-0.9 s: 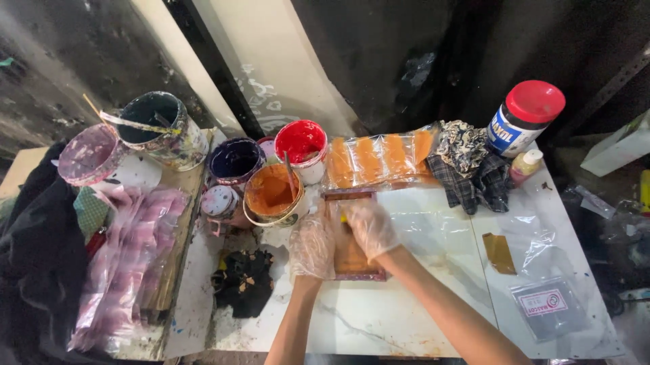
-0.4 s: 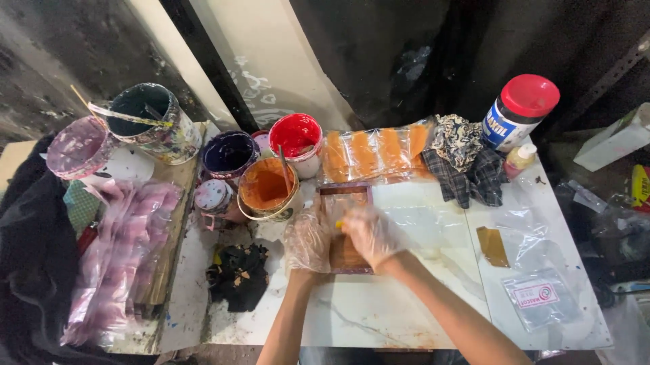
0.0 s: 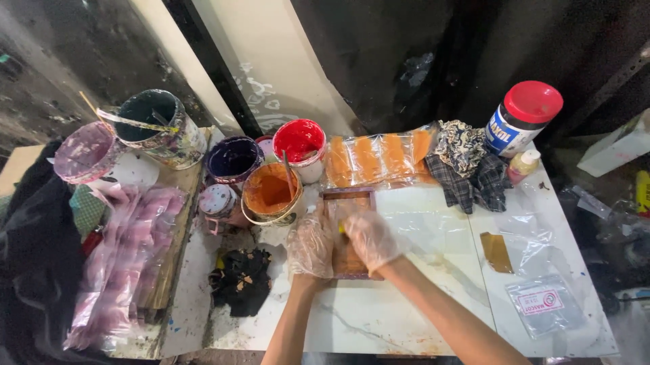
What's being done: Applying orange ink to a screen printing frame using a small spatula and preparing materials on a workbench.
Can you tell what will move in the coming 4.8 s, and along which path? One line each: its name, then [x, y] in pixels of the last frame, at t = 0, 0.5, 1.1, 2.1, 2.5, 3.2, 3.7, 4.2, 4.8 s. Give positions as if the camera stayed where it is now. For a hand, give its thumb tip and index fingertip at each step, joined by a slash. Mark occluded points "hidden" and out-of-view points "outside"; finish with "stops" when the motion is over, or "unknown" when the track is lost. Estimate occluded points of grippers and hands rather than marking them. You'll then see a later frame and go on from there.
small yellow squeegee: [342, 228] [343, 202] [343, 239] [344, 217] [343, 234] [342, 204] [345, 249] [343, 222] [344, 211]
left hand: [324, 212]/[325, 198] [311, 217]/[312, 205] [321, 218]/[321, 207] [325, 215]/[325, 208] stops
right hand: [353, 223]/[350, 222] [344, 209]/[348, 209] [339, 248]/[346, 246] [342, 221]/[345, 219] [353, 239]/[355, 239] [346, 208]/[350, 204] [345, 248]/[350, 247] [351, 225]/[350, 225] [346, 217]/[349, 220]

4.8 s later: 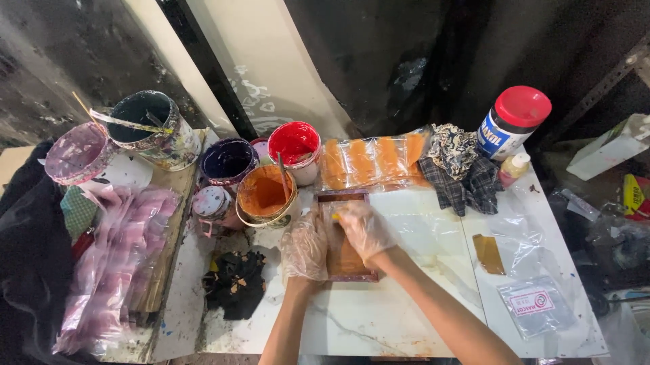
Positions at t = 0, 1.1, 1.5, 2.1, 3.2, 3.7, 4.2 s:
small yellow squeegee: [336, 216] [336, 213] [340, 263] [335, 225] [338, 263] [334, 209] [336, 260]
left hand: [318, 217]/[319, 216] [315, 217]/[317, 214] [319, 219]/[316, 205] [318, 216]/[319, 212] [320, 236]/[313, 200] [326, 234]/[312, 205] [319, 218]/[317, 211]
right hand: [338, 222]/[341, 224] [341, 219]/[345, 224] [347, 260]/[343, 261] [346, 230]/[346, 234] [342, 259]/[346, 263] [343, 214]/[341, 217] [350, 264]/[348, 265]

